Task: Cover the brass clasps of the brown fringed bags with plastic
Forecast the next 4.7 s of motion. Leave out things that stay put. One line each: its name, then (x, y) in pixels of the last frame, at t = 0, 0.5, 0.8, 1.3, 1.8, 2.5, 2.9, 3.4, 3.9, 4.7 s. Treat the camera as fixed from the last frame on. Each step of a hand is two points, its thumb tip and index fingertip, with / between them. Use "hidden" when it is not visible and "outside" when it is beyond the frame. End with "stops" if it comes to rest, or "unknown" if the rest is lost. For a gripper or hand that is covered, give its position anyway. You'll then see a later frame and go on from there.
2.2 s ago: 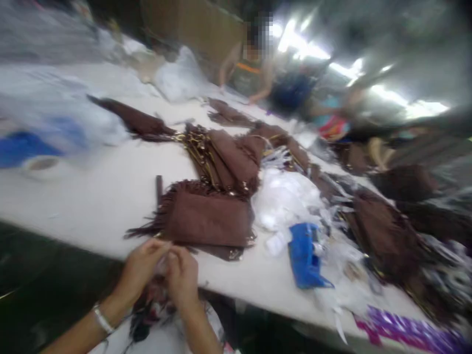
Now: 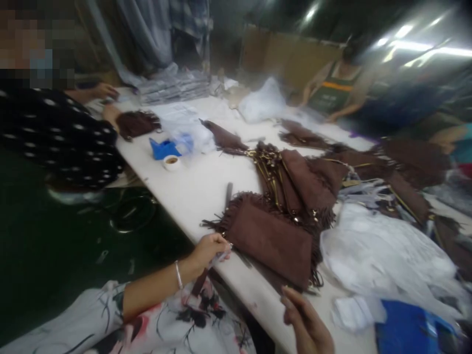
short clear plastic sleeve: (218, 259) (220, 255) (219, 256) (219, 262) (219, 262) (224, 259) (221, 263) (224, 265) (227, 266) (230, 268)
right hand: (292, 307)/(288, 295) (238, 253)/(229, 244) (236, 250)/(227, 241) (239, 251)/(235, 232) (235, 245)/(239, 241) (223, 257)/(228, 249) (227, 256)/(228, 250) (229, 256)/(228, 250) (230, 258)/(228, 250) (230, 262)/(231, 251)

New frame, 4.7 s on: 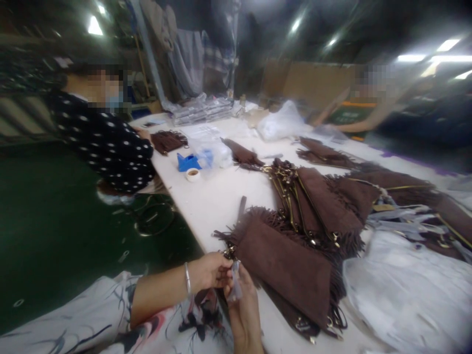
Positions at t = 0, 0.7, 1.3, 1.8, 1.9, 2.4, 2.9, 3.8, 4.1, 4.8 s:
brown fringed bag: (284, 265) (284, 266) (272, 259) (274, 259) (274, 259) (276, 260) (280, 263) stops
short clear plastic sleeve: (235, 281) (238, 280) (227, 282) (226, 278) (226, 278) (227, 273) hidden hidden hidden (218, 260)
long clear plastic sleeve: hidden hidden hidden hidden hidden hidden (385, 342) (246, 293) (225, 279) (188, 273)
left hand: (236, 263)/(234, 268) (239, 266)/(238, 271) (244, 269)/(242, 266) unknown
right hand: (235, 274)/(237, 264) (237, 273)/(239, 265) (259, 293)/(258, 284) (407, 349)/(405, 346) (395, 339)/(391, 324) (380, 340)/(371, 325) (368, 341)/outside (264, 299)/(263, 308) (236, 278)/(238, 295) (204, 264)/(209, 281)

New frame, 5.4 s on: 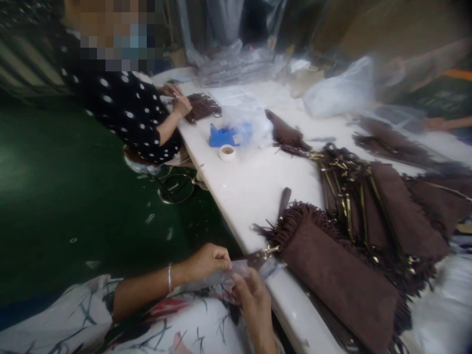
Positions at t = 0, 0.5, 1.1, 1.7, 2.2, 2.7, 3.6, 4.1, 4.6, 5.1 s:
brown fringed bag: (336, 280) (336, 280) (333, 282) (335, 278) (334, 278) (334, 279) (342, 280) (345, 282) stops
long clear plastic sleeve: (230, 271) (225, 270) (206, 258) (202, 260) (210, 261) (217, 266) (242, 261) (250, 268) (255, 266) (246, 272)
left hand: (234, 268)/(229, 270) (230, 265)/(230, 263) (211, 254)/(209, 255) (207, 254)/(205, 256) (213, 252)/(210, 256) (225, 259)/(224, 259) (252, 252)/(248, 252) (277, 247)/(269, 251) (279, 242)/(274, 246) (275, 253)/(266, 249)
right hand: (237, 273)/(236, 276) (234, 269)/(234, 283) (234, 255)/(232, 262) (233, 251)/(230, 262) (234, 251)/(232, 266) (236, 252)/(233, 265) (278, 256)/(268, 254) (286, 260)/(275, 248) (287, 256)/(280, 243) (289, 254)/(285, 246)

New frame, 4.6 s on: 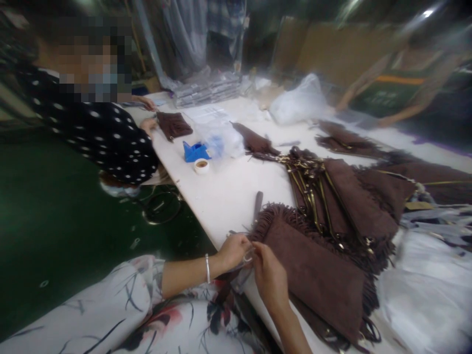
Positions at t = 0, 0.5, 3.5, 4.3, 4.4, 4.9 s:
long clear plastic sleeve: (230, 271) (220, 279) hidden (222, 280) (214, 280) (218, 276)
left hand: (252, 244)/(249, 249) (247, 255)/(240, 253) unknown
right hand: (258, 256)/(252, 245) (259, 254)/(256, 247) outside unknown

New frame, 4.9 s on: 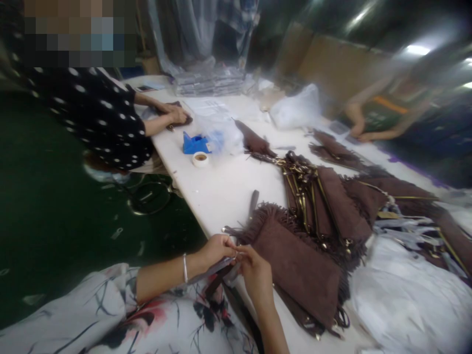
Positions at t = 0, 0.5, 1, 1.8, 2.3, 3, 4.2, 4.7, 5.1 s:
brown fringed bag: (296, 268) (294, 265) (292, 266) (295, 267) (297, 268) (300, 269) (299, 269) (300, 272) (315, 285)
short clear plastic sleeve: (232, 274) (232, 274) (232, 274) hidden hidden hidden (229, 287) (236, 288) hidden
long clear plastic sleeve: (214, 268) (206, 275) (212, 276) (227, 264) (225, 265) (212, 286) (210, 265) (206, 289) hidden
left hand: (237, 254)/(236, 252) (233, 261)/(235, 256) (238, 252)/(233, 255) (241, 251)/(237, 256) (241, 249)/(236, 255) (241, 257)/(236, 258) (239, 261)/(236, 262) (247, 263)/(247, 270) unknown
right hand: (244, 258)/(235, 251) (241, 257)/(234, 255) (240, 256)/(243, 248) (243, 267)/(238, 249) (245, 260)/(238, 251) (243, 264)/(240, 261) (265, 278)/(264, 261) (283, 297)/(277, 292) (287, 287)/(273, 289)

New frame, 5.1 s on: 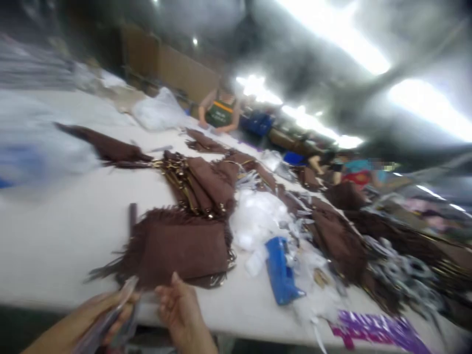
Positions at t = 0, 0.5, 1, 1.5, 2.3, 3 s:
brown fringed bag: (195, 251) (209, 253) hidden hidden hidden hidden
brown fringed bag: hidden hidden (193, 251) (193, 240) (188, 250) (186, 251)
right hand: (182, 271)/(174, 283) (222, 251)/(220, 251) unknown

